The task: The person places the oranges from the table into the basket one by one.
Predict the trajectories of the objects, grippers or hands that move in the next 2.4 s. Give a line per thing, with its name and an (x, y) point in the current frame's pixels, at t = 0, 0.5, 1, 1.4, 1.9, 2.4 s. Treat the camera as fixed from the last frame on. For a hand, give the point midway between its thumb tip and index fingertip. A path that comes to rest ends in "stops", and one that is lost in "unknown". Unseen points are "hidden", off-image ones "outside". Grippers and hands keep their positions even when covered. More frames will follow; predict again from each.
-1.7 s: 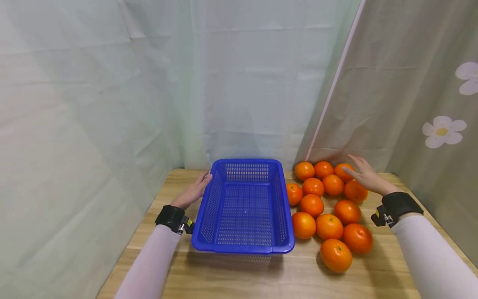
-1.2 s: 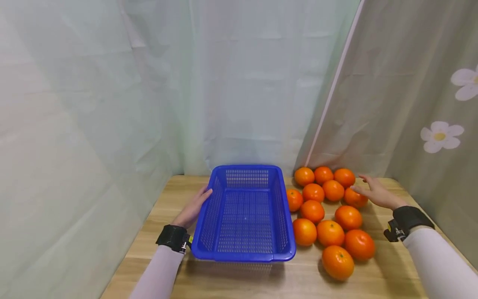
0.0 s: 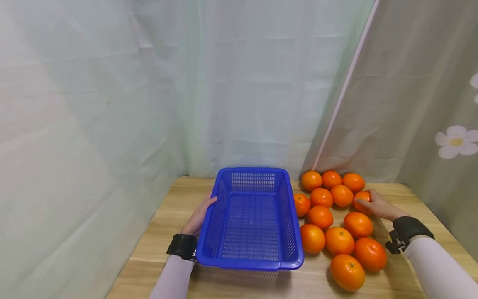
orange: (363, 202) (367, 198) (367, 187) (356, 180) (333, 169) (309, 165)
right hand: (353, 198) (356, 192) (357, 181) (348, 173) (324, 165) (299, 161)

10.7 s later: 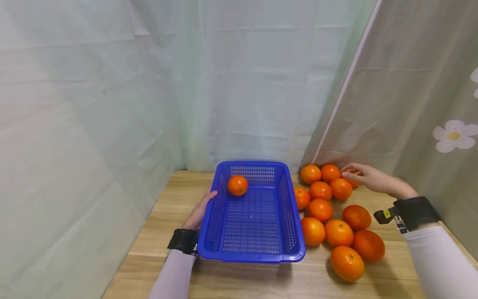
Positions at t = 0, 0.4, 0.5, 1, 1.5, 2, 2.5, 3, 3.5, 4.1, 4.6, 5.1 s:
orange: (356, 218) (356, 218) (356, 218) (356, 218) (356, 216) (355, 215) (354, 215) (355, 215) (358, 211) (350, 194) (324, 188) (307, 184)
right hand: (336, 175) (340, 200) (340, 204) (341, 213) (340, 217) (339, 215) (338, 216) (338, 216) (343, 209) (336, 195) (312, 187) (293, 185)

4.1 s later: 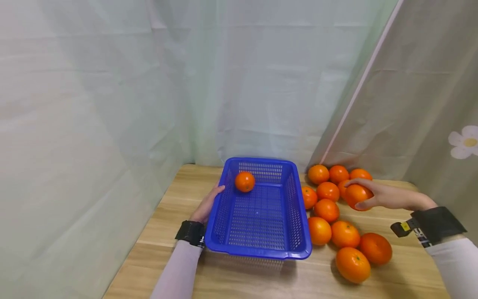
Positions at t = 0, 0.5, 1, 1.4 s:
orange: (358, 196) (332, 189) (315, 184) (298, 180)
right hand: (344, 196) (319, 187) (301, 184) (284, 181)

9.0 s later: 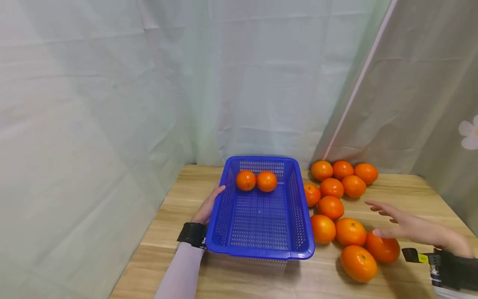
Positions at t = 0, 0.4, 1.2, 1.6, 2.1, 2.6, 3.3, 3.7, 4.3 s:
orange: (382, 246) (382, 246) (381, 245) (384, 241) (382, 221) (381, 208) (380, 197) (372, 186) (336, 172)
right hand: (365, 216) (366, 227) (364, 242) (369, 239) (365, 217) (365, 203) (366, 193) (356, 182) (319, 171)

